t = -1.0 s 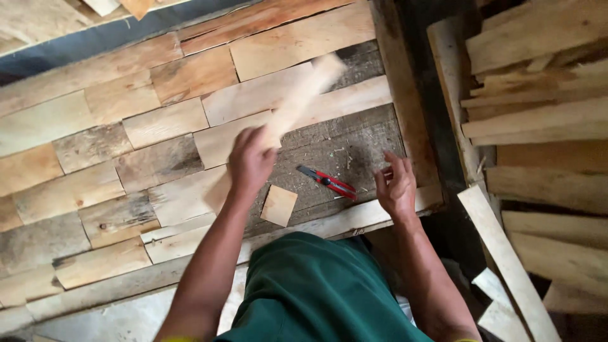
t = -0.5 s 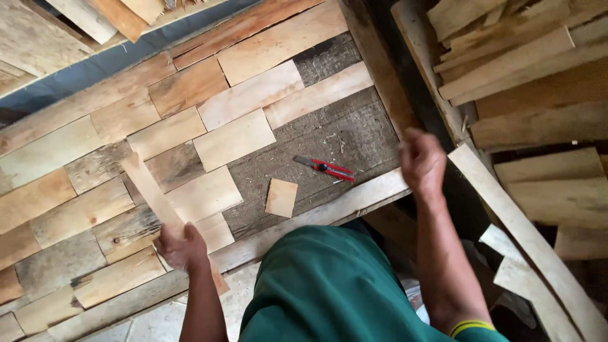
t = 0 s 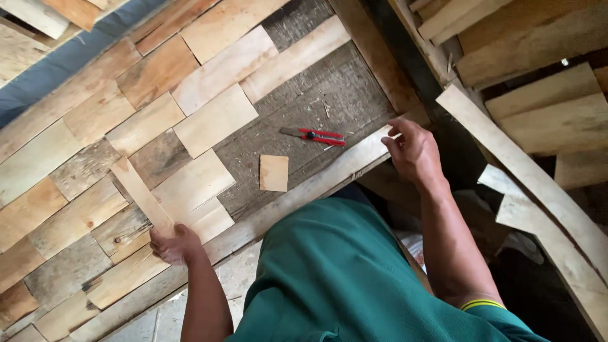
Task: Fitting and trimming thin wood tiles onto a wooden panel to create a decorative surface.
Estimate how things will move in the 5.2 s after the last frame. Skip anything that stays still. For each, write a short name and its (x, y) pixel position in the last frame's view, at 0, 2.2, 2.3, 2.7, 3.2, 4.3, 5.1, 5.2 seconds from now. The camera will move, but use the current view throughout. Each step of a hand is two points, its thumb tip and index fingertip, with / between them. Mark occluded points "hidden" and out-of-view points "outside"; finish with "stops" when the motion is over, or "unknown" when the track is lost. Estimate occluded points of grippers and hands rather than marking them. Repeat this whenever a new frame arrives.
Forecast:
pale speckled wood tile: hidden hidden hidden (261, 131) (223, 156) (246, 123) (266, 88) (266, 86)
short narrow tan wood strip: hidden hidden hidden (260, 111) (279, 105) (285, 177) stops
left hand: (177, 227)/(152, 230) (193, 205)/(159, 206) (201, 192)/(174, 190) (246, 150)/(239, 147) (212, 179)/(207, 181) (218, 120)/(190, 104) (267, 121)/(260, 109) (266, 121)/(258, 109)

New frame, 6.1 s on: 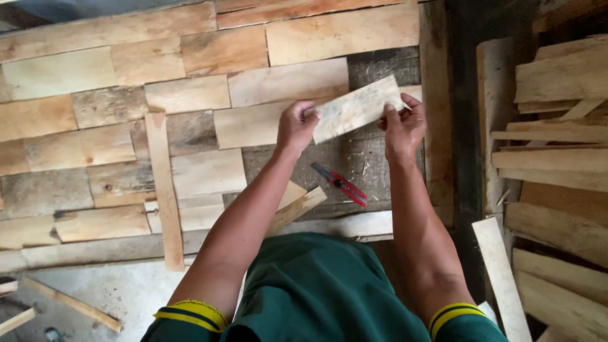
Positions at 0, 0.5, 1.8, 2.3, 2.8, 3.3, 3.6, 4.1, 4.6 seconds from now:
pale speckled wood tile: (356, 109) (370, 70) stops
left hand: (321, 115)/(317, 104) (328, 77)/(329, 67) (334, 71)/(334, 65) (334, 74)/(333, 70) (335, 74)/(331, 69) (335, 75)/(331, 68) (336, 76)/(331, 69) (338, 74)/(333, 61) (335, 73)/(336, 69)
right hand: (387, 105)/(398, 95) (414, 72)/(416, 69) (414, 72)/(416, 70) (415, 75)/(416, 73) (416, 79)/(417, 74) (415, 79)/(417, 73) (416, 81)/(417, 74) (372, 139)/(372, 143) (340, 187)/(343, 175)

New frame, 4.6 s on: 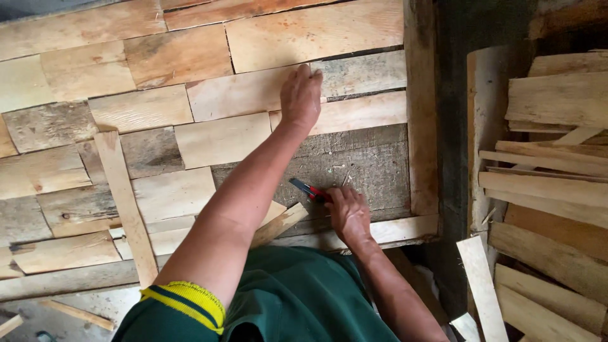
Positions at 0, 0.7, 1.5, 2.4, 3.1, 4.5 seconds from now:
red utility knife: (318, 195) (386, 144) (426, 39) (426, 44) (326, 81) (325, 84)
left hand: (316, 80)/(317, 75) (310, 84)/(315, 70) (317, 87)/(319, 63) (317, 81)/(315, 72) (314, 93)/(312, 95) (309, 88)/(312, 89)
right hand: (328, 204)/(330, 191) (379, 145)/(382, 153) (407, 55)/(426, 46) (407, 54)/(420, 61) (333, 103)/(337, 75) (340, 100)/(334, 83)

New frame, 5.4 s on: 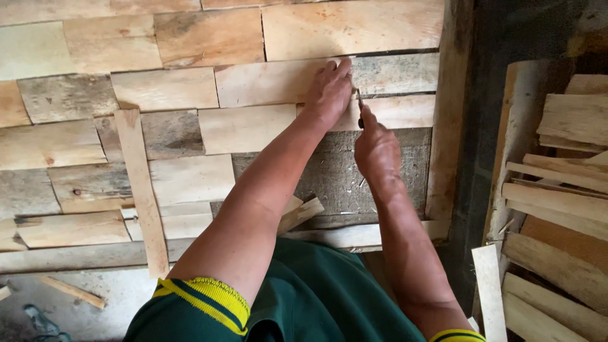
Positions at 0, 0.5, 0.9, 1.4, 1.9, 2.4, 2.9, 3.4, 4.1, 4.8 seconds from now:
red utility knife: (361, 112) (360, 117) (361, 123) (361, 86) (360, 83) (360, 87) (365, 87) (366, 86) (367, 93) (363, 112)
left hand: (347, 82)/(344, 78) (351, 80)/(343, 84) (347, 90)/(344, 90) (349, 90)/(346, 94) (349, 89)/(347, 90) (345, 77)/(347, 71) (350, 80)/(349, 79) (352, 80)/(350, 78) (352, 80)/(349, 83) (349, 88)/(345, 88)
right hand: (369, 131)/(367, 112) (366, 137)/(366, 112) (366, 140)/(367, 118) (363, 101)/(368, 82) (362, 99)/(365, 77) (369, 104)/(363, 82) (373, 104)/(368, 83) (372, 105)/(368, 81) (374, 113)/(368, 89) (370, 132)/(368, 108)

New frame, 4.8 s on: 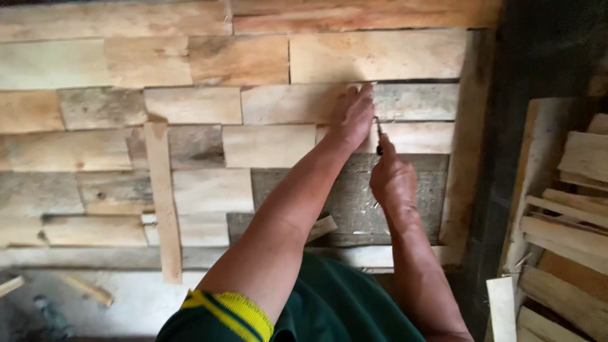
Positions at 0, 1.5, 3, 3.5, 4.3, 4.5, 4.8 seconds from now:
pale speckled wood tile: (413, 102) (407, 105) (373, 205) (364, 210) (374, 207) (376, 195) (388, 149)
red utility knife: (379, 139) (360, 203) (367, 197) stops
small pale wood offcut: hidden hidden (320, 191) (316, 219) hidden hidden hidden
left hand: (366, 113)/(362, 112) (364, 110)/(366, 100) (332, 193)/(333, 194) (313, 198)/(314, 197) (332, 209)/(337, 206) (348, 203)/(351, 187) (343, 146)/(344, 131)
right hand: (385, 159)/(384, 135) (374, 215)/(384, 202) (375, 216)/(377, 210) (377, 208)/(374, 197) (378, 210)/(364, 185) (365, 203)/(367, 172) (400, 167)/(426, 134)

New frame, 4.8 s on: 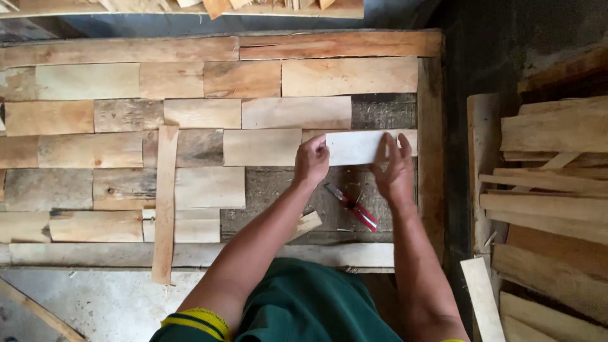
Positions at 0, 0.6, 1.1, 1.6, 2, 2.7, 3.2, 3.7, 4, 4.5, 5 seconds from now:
pale speckled wood tile: (361, 147) (387, 102) (383, 96) (381, 98) (381, 97) (378, 101) (385, 101) stops
short narrow tan wood strip: (303, 226) (303, 226) (303, 226) (303, 226) (303, 226) (303, 226) (303, 226) (303, 226) (303, 226) (303, 226) (288, 226)
left hand: (325, 147)/(326, 136) (338, 110)/(341, 103) (342, 121)/(350, 104) (342, 120)/(348, 104) (340, 120)/(349, 103) (340, 116)/(347, 104) (332, 117)/(342, 103) (336, 176)/(324, 147) (335, 177)/(324, 147) (325, 172)/(314, 143) (249, 227)/(249, 225)
right hand: (372, 163)/(388, 131) (412, 102)/(422, 92) (407, 99)/(416, 90) (404, 107)/(412, 93) (398, 108)/(408, 93) (402, 114)/(406, 91) (417, 127)/(424, 109) (403, 149)/(413, 125) (404, 148)/(411, 126) (406, 149)/(419, 125) (322, 226)/(316, 209)

